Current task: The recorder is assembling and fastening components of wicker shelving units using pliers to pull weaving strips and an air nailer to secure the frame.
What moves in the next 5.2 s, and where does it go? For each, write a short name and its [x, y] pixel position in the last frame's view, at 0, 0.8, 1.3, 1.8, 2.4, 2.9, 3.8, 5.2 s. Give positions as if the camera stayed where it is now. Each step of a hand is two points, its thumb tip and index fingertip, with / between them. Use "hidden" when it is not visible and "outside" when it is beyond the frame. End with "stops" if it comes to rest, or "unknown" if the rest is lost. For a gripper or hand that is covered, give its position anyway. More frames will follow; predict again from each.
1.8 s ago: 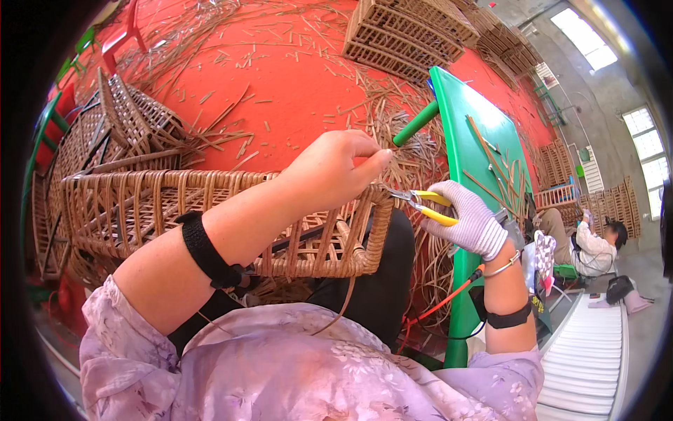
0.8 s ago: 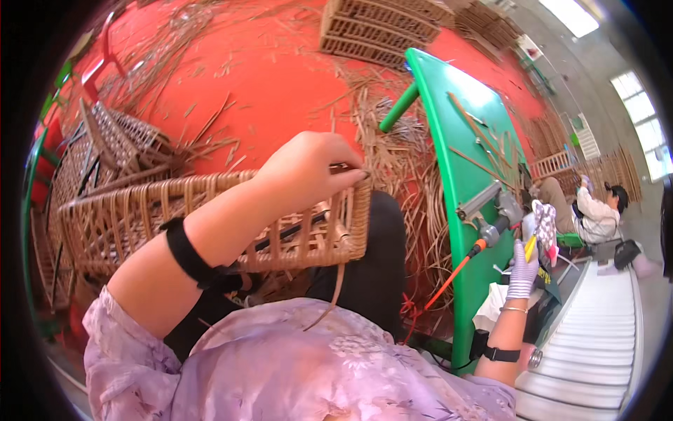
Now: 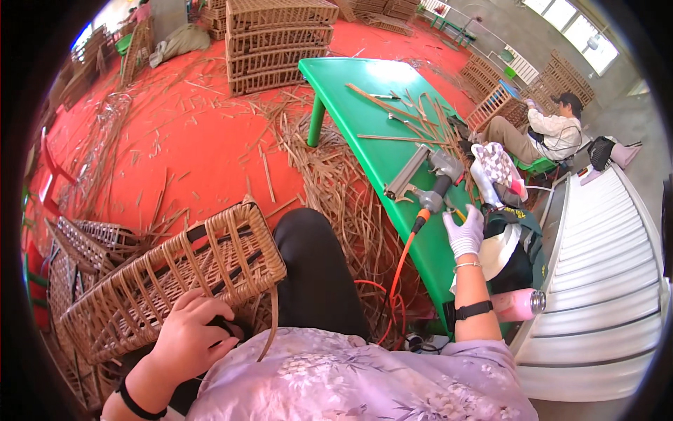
yellow-handled pliers: [456, 213] [451, 223] [451, 223] [451, 223] [448, 215] [457, 192] [338, 252] [373, 247]
brown weaving strip: [272, 326] [296, 333] [308, 326] [274, 300] [270, 269] [269, 274] [256, 279] [291, 299]
left hand: [231, 347]/[224, 345] [222, 349]/[218, 345] [231, 343]/[229, 335] [283, 292]/[295, 275] [256, 294]/[289, 290] [278, 301]/[297, 294] [280, 304]/[292, 315] [294, 324]/[300, 345]
right hand: [444, 217]/[467, 206] [293, 294]/[283, 284] [296, 287]/[289, 279] [285, 321]/[288, 315] [444, 221]/[453, 216] [464, 201]/[462, 205] [324, 269]/[314, 254] [346, 268]/[345, 267]

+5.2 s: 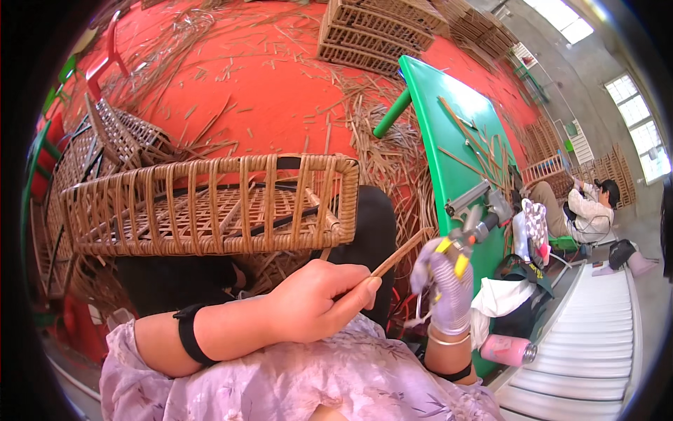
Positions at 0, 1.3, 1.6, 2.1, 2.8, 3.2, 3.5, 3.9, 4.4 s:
brown wicker shelf unit: [216, 206] [216, 206] [216, 206] [216, 206] [226, 213] [226, 208] [230, 194] [229, 192] [234, 189]
yellow-handled pliers: [460, 246] [489, 234] [507, 246] [483, 258] stops
metal weaving awl: [478, 149] [478, 149] [478, 149] [478, 149] [478, 149] [475, 150] [508, 148] [447, 98] [428, 122]
brown weaving strip: [391, 261] [371, 244] [355, 225] [353, 277] [294, 251] [327, 216] [326, 190] stops
left hand: [375, 287]/[362, 310] [358, 274]/[373, 258] [343, 254]/[351, 202] [338, 241]/[358, 198] [295, 221]/[285, 176] [336, 197]/[316, 152] [343, 189]/[332, 148] [356, 175]/[343, 158] [349, 177]/[346, 156]
right hand: [426, 255]/[422, 255] [465, 235]/[463, 233] [495, 238]/[503, 246] [502, 240]/[505, 245] [474, 153]/[477, 152] [481, 163]/[483, 163] [522, 138]/[514, 138] [500, 113]/[486, 126] [475, 120]/[454, 105]

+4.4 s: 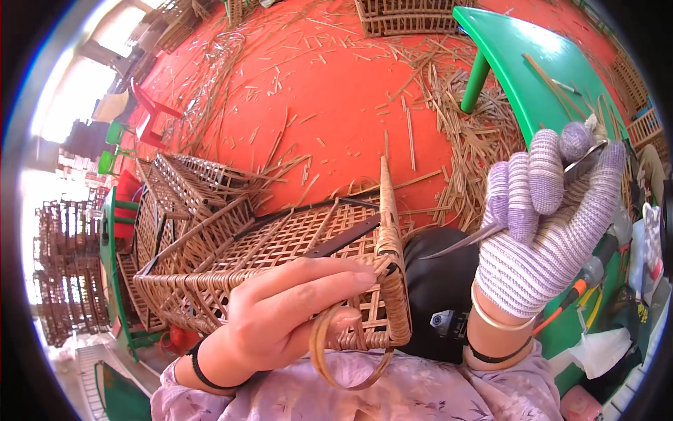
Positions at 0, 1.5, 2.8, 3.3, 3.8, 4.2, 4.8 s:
brown wicker shelf unit: [284, 258] [290, 259] [284, 256] [283, 257] [279, 252] [282, 256] [270, 263]
metal weaving awl: [515, 216] [500, 215] [501, 222] [501, 222] [502, 224] [501, 226] [486, 281]
brown weaving strip: [321, 363] [305, 350] [340, 355] [340, 357] [328, 355] [347, 357] [357, 363]
left hand: [364, 327]/[366, 277] [351, 321]/[356, 286] [355, 299]/[364, 282] [356, 297]/[368, 274] [355, 287]/[372, 261] [362, 297]/[377, 275] [354, 315]/[372, 278]
right hand: [611, 152]/[575, 131] [589, 139]/[548, 146] [598, 146]/[556, 161] [598, 147]/[557, 163] [614, 151]/[566, 160] [617, 158]/[548, 213] [573, 207]/[404, 261]

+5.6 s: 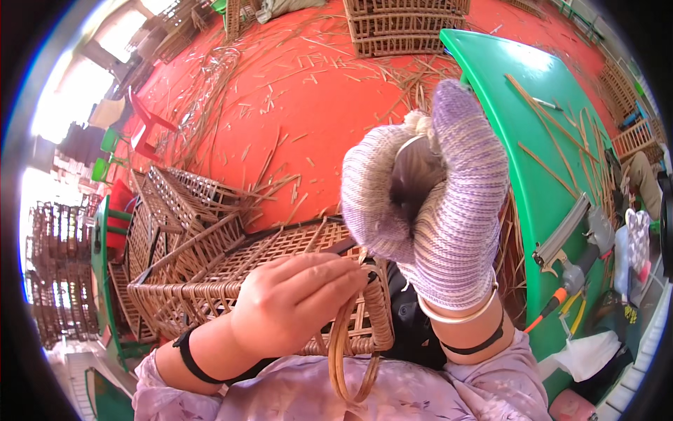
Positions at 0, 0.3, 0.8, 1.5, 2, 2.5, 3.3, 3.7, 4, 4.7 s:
brown wicker shelf unit: [258, 274] [259, 275] [256, 275] [262, 272] [262, 270] [262, 270] [261, 269] [262, 269] [261, 270] [266, 287]
metal weaving awl: [410, 184] [427, 181] [430, 188] [456, 175] [465, 176] [475, 177] [481, 193] [493, 195] [488, 204] [505, 284]
brown weaving strip: [338, 358] [329, 360] [336, 355] [317, 354] [301, 343] [305, 351] [313, 352] [317, 354] [320, 342] [317, 405]
left hand: [347, 301]/[360, 277] [343, 307]/[357, 281] [342, 296]/[361, 272] [345, 298]/[354, 278] [338, 286]/[346, 271] [348, 291]/[353, 273] [347, 294]/[358, 272] [335, 300]/[349, 276] [340, 293]/[355, 266] [329, 363]/[342, 349]
right hand: [462, 56]/[373, 217] [496, 96]/[398, 211] [499, 99]/[398, 203] [533, 114]/[443, 173] [521, 128]/[478, 121] [536, 124]/[462, 164] [541, 124]/[473, 197] [560, 127]/[479, 223] [568, 145]/[495, 224] [647, 276]/[595, 328]

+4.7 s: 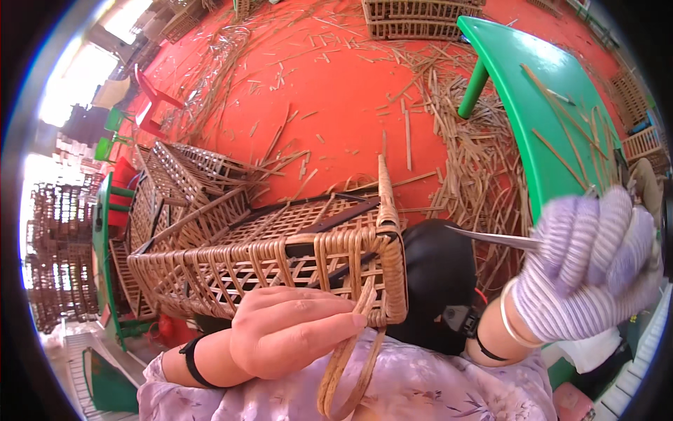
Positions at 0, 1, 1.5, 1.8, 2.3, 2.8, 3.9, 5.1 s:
yellow-handled pliers: [579, 297] [579, 297] [585, 298] [596, 309] outside [270, 416] [390, 398] [383, 387]
metal weaving awl: [531, 242] [611, 242] [586, 312] [590, 308] [374, 396] [375, 404] [415, 403] hidden
brown weaving strip: [331, 377] [299, 395] [290, 396] [310, 412] [324, 410] [326, 395] [321, 367] outside
left hand: [344, 329]/[361, 312] [281, 353]/[253, 319] [271, 358]/[248, 313] [302, 380]/[311, 373] [321, 394]/[338, 381] [320, 379]/[342, 365] [314, 374]/[338, 374] [337, 402]/[324, 395]
right hand: [659, 237]/[616, 286] [607, 238]/[612, 243] [595, 289]/[594, 295] [618, 275]/[614, 274] [398, 392]/[406, 379] [378, 400]/[366, 319] [406, 362]/[413, 352] [361, 402]/[367, 364]

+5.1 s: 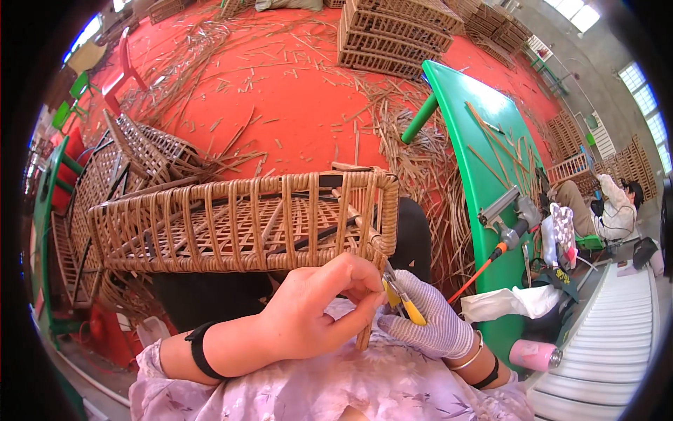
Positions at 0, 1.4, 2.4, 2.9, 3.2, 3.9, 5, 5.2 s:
yellow-handled pliers: [400, 297] [394, 299] [440, 270] [397, 299] [452, 253] [519, 255] stops
metal weaving awl: hidden hidden [437, 325] [436, 317] [436, 312] [531, 247] [579, 227] [554, 209]
brown weaving strip: [365, 332] [359, 329] [360, 332] [359, 338] [363, 334] [379, 302] [401, 310] [390, 317]
left hand: [376, 302]/[371, 285] [370, 289]/[364, 281] [365, 296]/[369, 286] [369, 303]/[371, 298] [364, 295]/[379, 289] [344, 271]/[350, 256] [359, 277]/[383, 262] [356, 294]/[381, 276]
right hand: [378, 324]/[379, 282] [376, 332]/[367, 297] [413, 311]/[401, 284] [379, 330]/[371, 306] [433, 266]/[420, 273] [530, 244]/[532, 250] [597, 242]/[596, 238] [592, 209]/[588, 205]

